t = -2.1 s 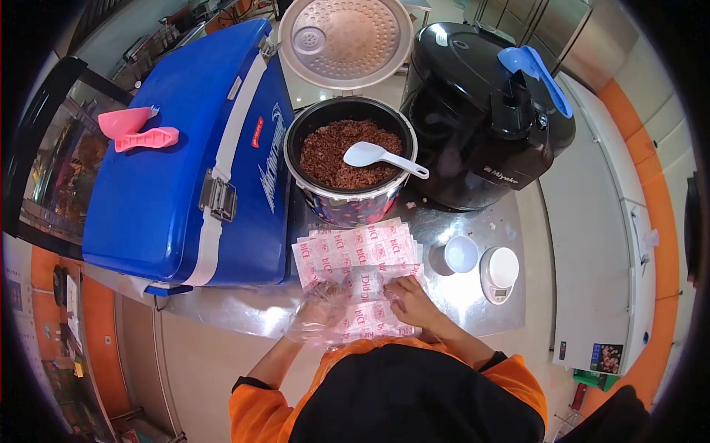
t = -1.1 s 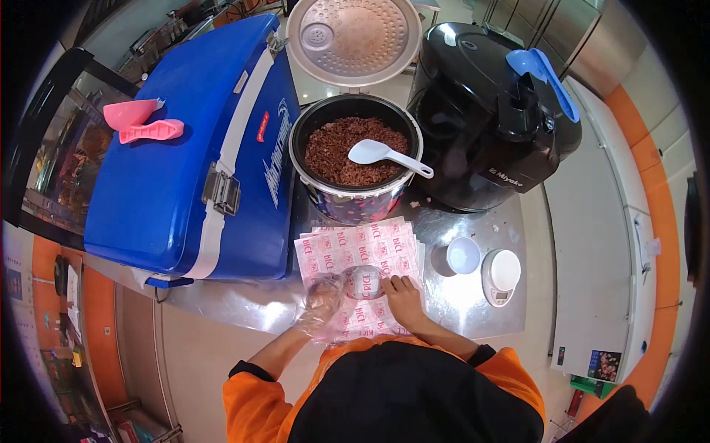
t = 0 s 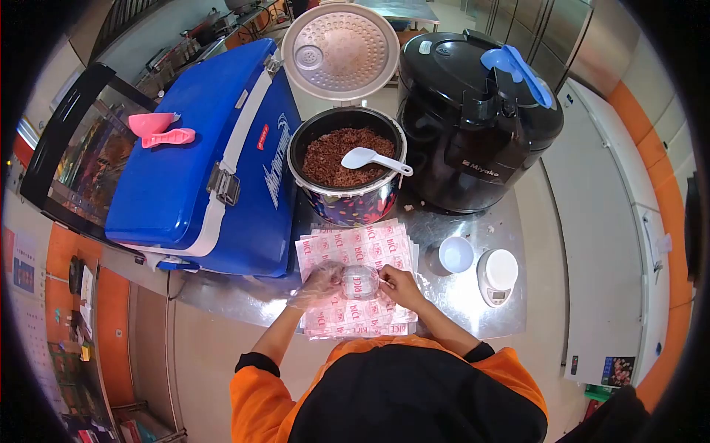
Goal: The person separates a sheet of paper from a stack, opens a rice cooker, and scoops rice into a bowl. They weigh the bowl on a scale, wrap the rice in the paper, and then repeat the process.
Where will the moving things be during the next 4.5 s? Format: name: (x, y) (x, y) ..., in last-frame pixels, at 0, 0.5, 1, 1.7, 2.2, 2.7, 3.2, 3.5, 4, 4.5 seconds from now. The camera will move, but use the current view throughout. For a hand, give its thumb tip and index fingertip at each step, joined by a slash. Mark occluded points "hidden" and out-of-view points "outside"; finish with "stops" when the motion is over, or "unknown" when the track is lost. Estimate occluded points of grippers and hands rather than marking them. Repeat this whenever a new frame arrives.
rice portion wrapped in pink-printed paper: (358, 282) (357, 269) (369, 266) (364, 294) (314, 308) (242, 296) (238, 292) stops
small pale blue bowl: (455, 255) (455, 255) (455, 255) (455, 255) (455, 255) (454, 248) (353, 289) (309, 260) (313, 243) (332, 247)
white rice paddle: (373, 159) (373, 159) (373, 159) (373, 159) (373, 159) (373, 159) (373, 159) (371, 158) (379, 106) (385, 137)
left hand: (343, 287)/(335, 280) (351, 281)/(337, 280) (368, 292)/(356, 301) (340, 290)/(356, 282) (294, 296)/(307, 294) (232, 283)/(232, 281) (308, 291)/(325, 278) (270, 251)/(304, 240) (285, 227)/(301, 221) (309, 223)/(322, 218)
right hand: (382, 288)/(382, 280) (389, 263)/(387, 256) (396, 257)/(380, 258) (371, 280)/(368, 279) (320, 302)/(318, 295) (431, 248)/(459, 223) (332, 305)/(341, 260) (369, 170)/(378, 152) (369, 111)/(371, 107) (376, 132)/(379, 131)

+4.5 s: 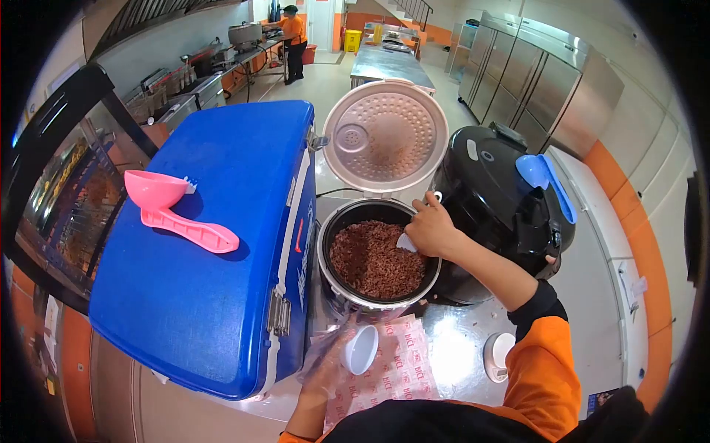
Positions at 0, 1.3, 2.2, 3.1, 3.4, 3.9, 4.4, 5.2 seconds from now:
small pale blue bowl: (359, 349) (335, 293) (334, 335) (335, 320) (332, 302) (375, 238) (360, 248) (344, 249)
white rice paddle: (413, 235) (391, 236) (386, 243) (379, 258) (382, 240) (393, 230) (408, 218) (375, 269)
round portion of red rice: hidden hidden (339, 338) (337, 324) (337, 302) (354, 270) (367, 245) (350, 246)
left hand: (350, 335)/(356, 325) (301, 283)/(329, 276) (362, 341)/(332, 310) (362, 335)/(326, 306) (325, 299)/(325, 281) (353, 216)/(380, 216) (341, 224)/(362, 227) (316, 229)/(342, 227)
right hand: (419, 239)/(420, 237) (398, 235)/(390, 232) (398, 238)/(400, 235) (378, 262)/(373, 257) (385, 238)/(380, 238) (401, 216)/(406, 211) (433, 227)/(434, 225) (380, 268)/(381, 266)

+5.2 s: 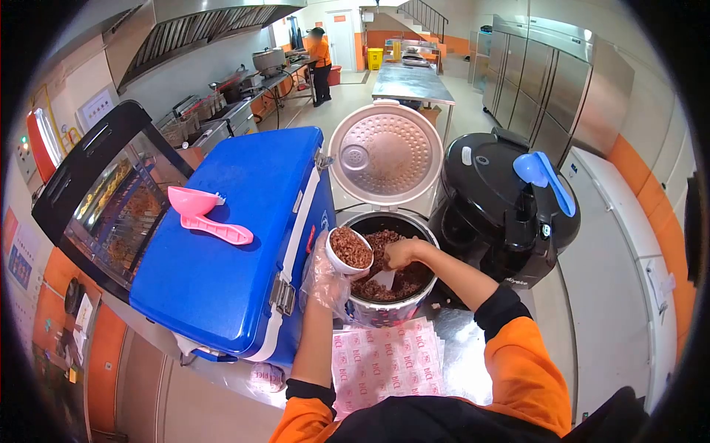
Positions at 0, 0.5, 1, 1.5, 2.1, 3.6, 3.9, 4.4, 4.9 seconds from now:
small pale blue bowl: (348, 251) (340, 249) (342, 266) (367, 251) (374, 249) (350, 256) (338, 323) (338, 328) (356, 273)
white rice paddle: (388, 275) (379, 271) (388, 234) (395, 256) (397, 257) (411, 226) (385, 239) (375, 268) (410, 234)
round portion of red rice: (351, 247) (341, 245) (345, 260) (355, 250) (367, 240) (350, 255) (338, 323) (338, 327) (357, 267)
left hand: (321, 232)/(345, 232) (311, 232)/(333, 229) (313, 245)/(334, 245) (347, 229)/(372, 235) (349, 231)/(373, 228) (331, 242)/(347, 238) (315, 317)/(327, 304) (360, 341)/(326, 313) (325, 257)/(349, 256)
right hand: (387, 270)/(389, 269) (376, 266)/(378, 266) (394, 229)/(396, 232) (396, 276)/(397, 268) (411, 274)/(400, 262) (431, 236)/(422, 218) (389, 247)/(390, 234) (378, 272)/(375, 260) (420, 244)/(422, 228)

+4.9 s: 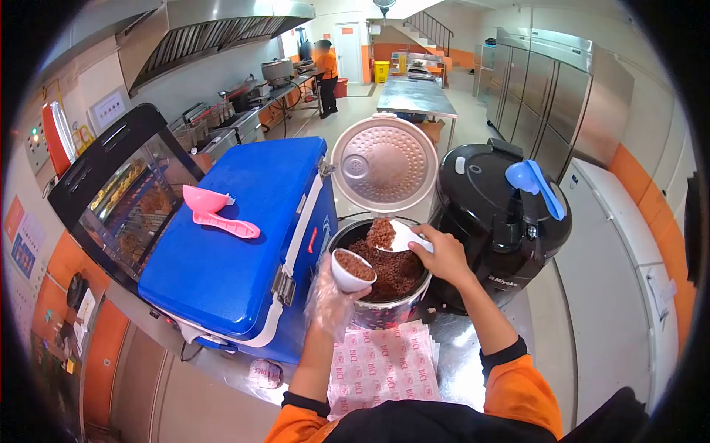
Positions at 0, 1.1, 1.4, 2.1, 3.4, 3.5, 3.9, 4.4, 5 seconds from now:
small pale blue bowl: (353, 271) (371, 258) (375, 260) (363, 259) (493, 363) (515, 359) stops
white rice paddle: (405, 237) (387, 265) (387, 244) (390, 267) (403, 276) stops
round portion of red rice: (354, 266) (365, 249) (375, 259) (359, 257) (494, 363) (516, 359) stops
left hand: (325, 255)/(347, 255) (347, 239)/(372, 240) (349, 242)/(371, 241) (339, 242)/(367, 243) (458, 352)/(459, 362) (463, 356)/(458, 363) (448, 358)/(449, 355) (367, 375)/(362, 372) (378, 380)/(378, 373)
right hand: (413, 245)/(415, 231) (405, 276)/(394, 268) (409, 253)/(400, 244) (413, 278)/(398, 267) (482, 378)/(525, 337) (504, 368)/(544, 344) (533, 359)/(559, 351) (557, 386)/(550, 383) (504, 367)/(542, 340)

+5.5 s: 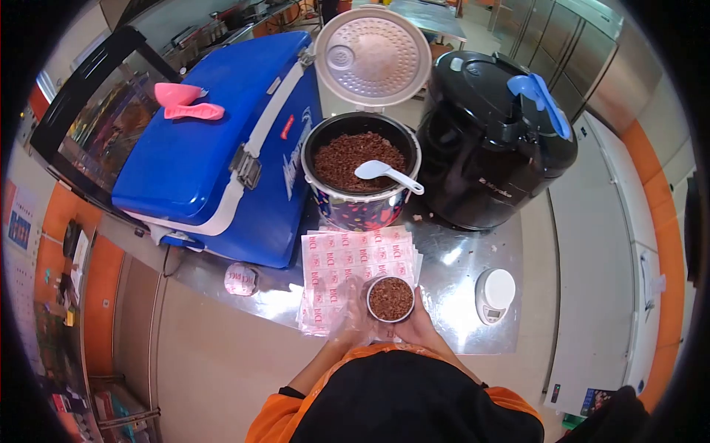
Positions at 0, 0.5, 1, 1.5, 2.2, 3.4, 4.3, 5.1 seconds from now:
small pale blue bowl: (390, 299) (354, 278) (352, 279) (353, 279) (459, 277) stops
round portion of red rice: (390, 299) hidden hidden hidden (359, 277) (359, 276) stops
left hand: (350, 280)/(378, 276) (344, 317)/(313, 282) (347, 324)/(326, 299) (354, 333)/(354, 323) (360, 327)/(361, 321) (340, 314)/(339, 306) (374, 319)/(370, 313) (361, 312)/(354, 301)
right hand: (417, 285)/(387, 285) (352, 292)/(363, 262) (351, 295)/(360, 263) (351, 298)/(364, 261) (444, 290)/(475, 279) (417, 287)/(421, 292) (415, 292)/(421, 292) (414, 283)/(415, 289)

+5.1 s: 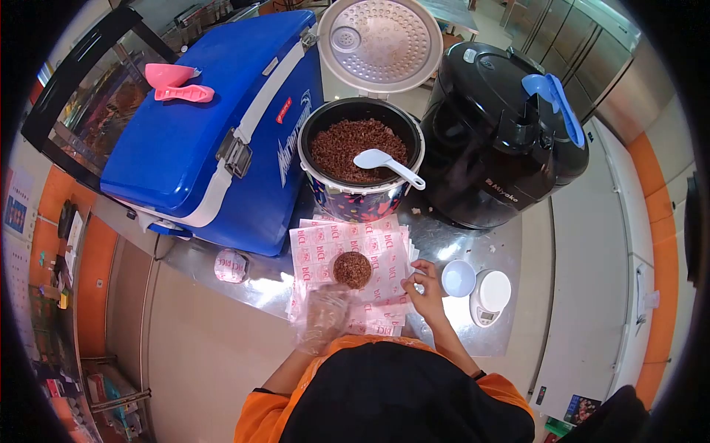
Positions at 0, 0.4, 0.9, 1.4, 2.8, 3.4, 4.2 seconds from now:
left hand: (352, 307)/(346, 296) (342, 315)/(337, 295) (357, 325)/(353, 308) (365, 324)/(365, 309) (343, 303)/(344, 294) (296, 285)/(291, 279) (358, 264)/(341, 244)
right hand: (408, 281)/(409, 288) (399, 286)/(399, 278) (399, 298)/(401, 289) (402, 305)/(418, 302) (394, 283)/(394, 277) (391, 253)/(396, 257) (386, 226)/(393, 224)

